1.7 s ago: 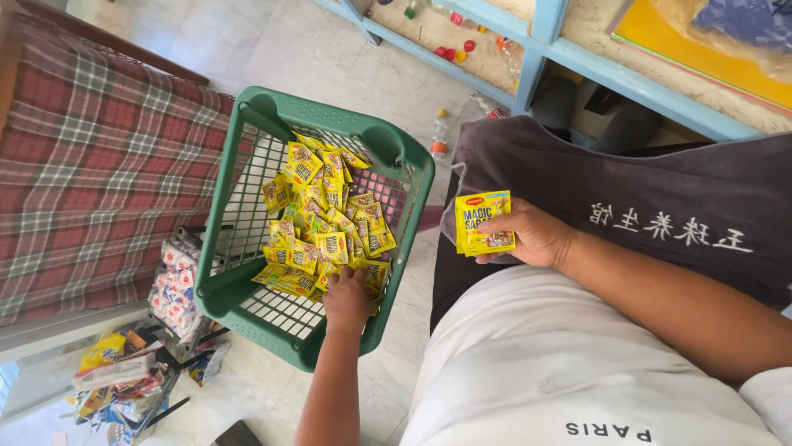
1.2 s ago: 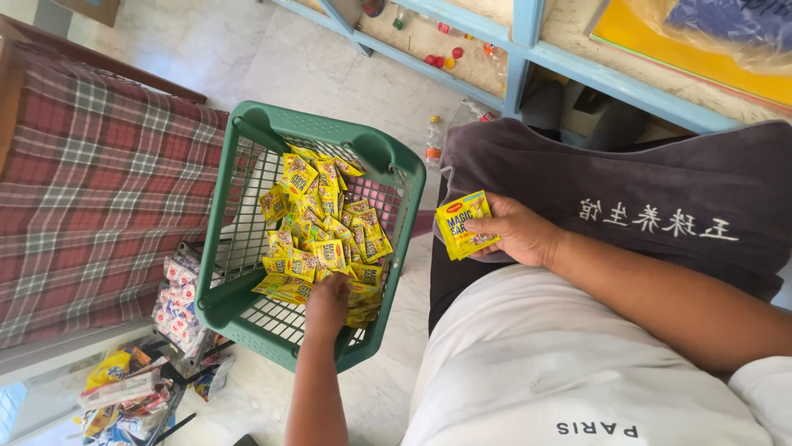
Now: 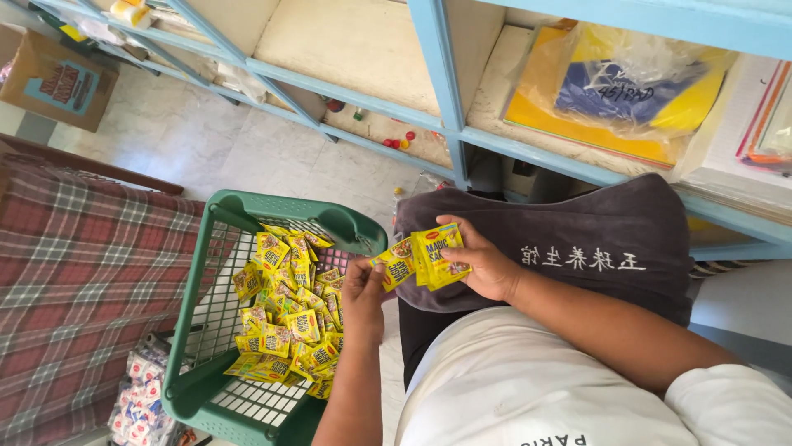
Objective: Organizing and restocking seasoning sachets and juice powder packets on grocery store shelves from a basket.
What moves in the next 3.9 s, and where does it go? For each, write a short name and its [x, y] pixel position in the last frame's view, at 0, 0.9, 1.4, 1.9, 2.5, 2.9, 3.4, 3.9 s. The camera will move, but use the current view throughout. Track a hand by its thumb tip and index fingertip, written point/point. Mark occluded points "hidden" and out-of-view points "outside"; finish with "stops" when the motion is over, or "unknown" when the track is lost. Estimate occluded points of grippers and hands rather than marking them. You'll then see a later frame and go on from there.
stack of yellow Magic Sarap sachets: [439, 256] [433, 262] [435, 264] [434, 264] [437, 271] [429, 279] [428, 283] [419, 281]
left hand: [382, 266]/[381, 266] [385, 257]/[388, 238] [425, 272]/[411, 241] [440, 284]/[409, 246] [436, 286]/[423, 251] [434, 292]/[410, 256] [433, 294]/[416, 265] [423, 291]/[406, 263]
right hand: [445, 250]/[432, 230] [436, 272]/[433, 249] [436, 276]/[429, 239] [445, 276]/[425, 235] [444, 280]/[429, 258] [445, 288]/[424, 267] [443, 290]/[419, 269] [438, 289]/[419, 269]

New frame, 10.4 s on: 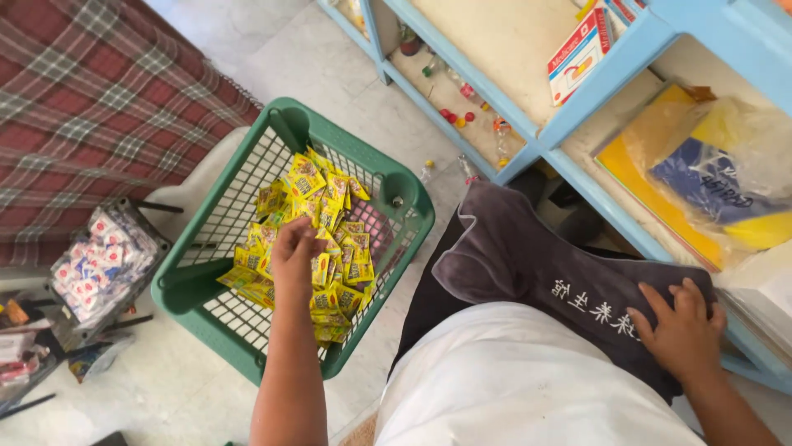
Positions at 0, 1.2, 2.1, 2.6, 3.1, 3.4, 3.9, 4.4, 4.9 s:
stack of yellow Magic Sarap sachets: hidden hidden [453, 280] [498, 242] [496, 240] [490, 250] [493, 257] [479, 252] [501, 257]
left hand: [312, 233]/[310, 222] [346, 199]/[336, 180] [435, 265]/[446, 260] [459, 245]/[470, 231] [457, 241]/[464, 235] [471, 248]/[481, 245] [463, 253]/[464, 230] [463, 263]/[468, 259] [398, 231]/[398, 215]
right hand: [632, 320]/[645, 292] [633, 309]/[647, 293] [483, 241]/[462, 233] [505, 249]/[505, 243] [527, 246]/[520, 238] [499, 251]/[503, 236] [501, 268]/[500, 255] [485, 256]/[507, 208] [510, 251]/[494, 242]

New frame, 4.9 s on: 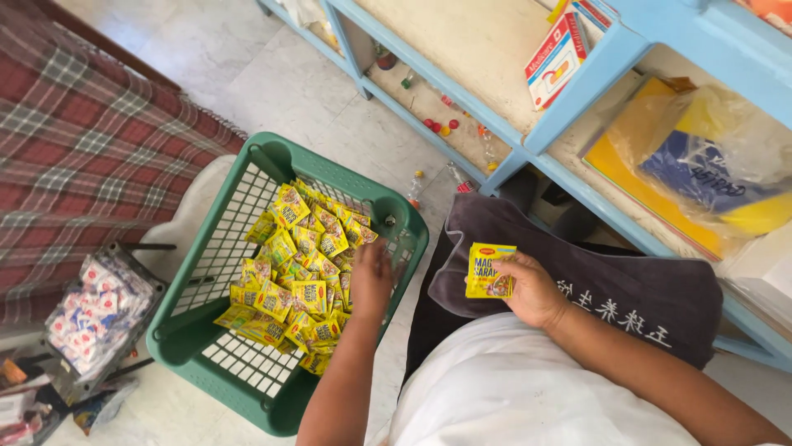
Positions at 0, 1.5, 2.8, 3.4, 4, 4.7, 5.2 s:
stack of yellow Magic Sarap sachets: [490, 270] [489, 273] [487, 279] [484, 274] [499, 278] [473, 269] [475, 269]
left hand: [385, 257]/[383, 241] [481, 288]/[499, 272] [366, 236]/[360, 216] [365, 251]/[367, 247] [499, 284]/[508, 280] [462, 282]/[458, 249] [469, 280]/[469, 256]
right hand: [497, 263]/[481, 255] [485, 268]/[473, 256] [499, 266]/[472, 260] [490, 263]/[472, 257] [498, 251]/[478, 262] [474, 284]/[473, 256] [484, 280]/[478, 251]

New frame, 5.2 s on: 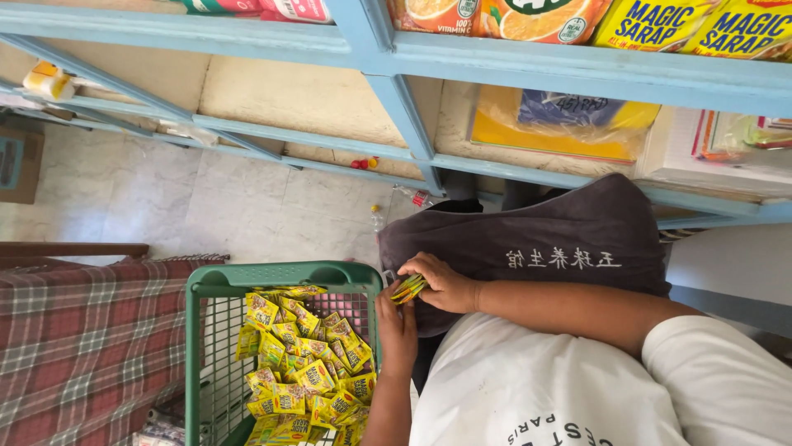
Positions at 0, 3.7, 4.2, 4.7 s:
stack of yellow Magic Sarap sachets: [408, 289] outside outside hidden
right hand: [423, 292]/[400, 274] outside outside [344, 129]/[292, 119]

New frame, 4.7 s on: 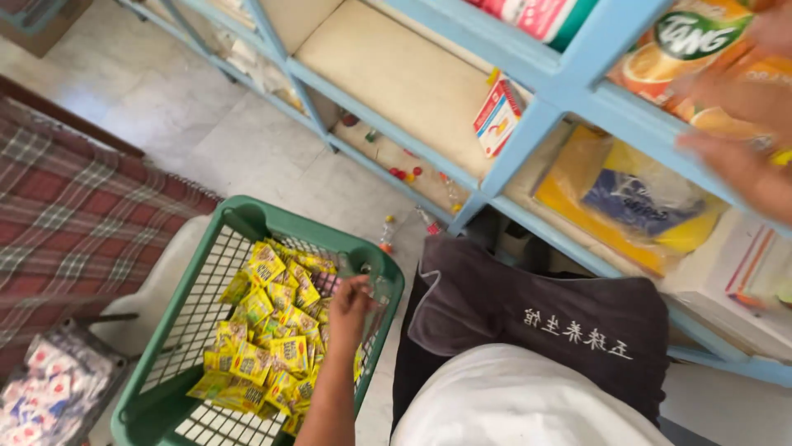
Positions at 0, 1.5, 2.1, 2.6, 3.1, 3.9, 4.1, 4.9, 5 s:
small bunch of yellow Magic Sarap sachets: hidden [340, 281] [456, 292] [485, 314] [468, 291] [486, 299] [481, 296] [498, 278] [498, 282]
left hand: [368, 294]/[369, 279] [328, 306]/[332, 292] [400, 304]/[405, 302] [436, 316]/[451, 303] [436, 319]/[447, 308] [467, 316]/[478, 293] [448, 315]/[444, 293] [387, 330]/[386, 318] [366, 330]/[366, 317]
right hand: [637, 167]/[623, 136] [487, 316]/[474, 291] [468, 295]/[455, 292] [492, 321]/[478, 303] [477, 299]/[493, 274] [485, 300]/[476, 281] [488, 298]/[477, 281] [500, 286]/[491, 270] [501, 286]/[492, 270]

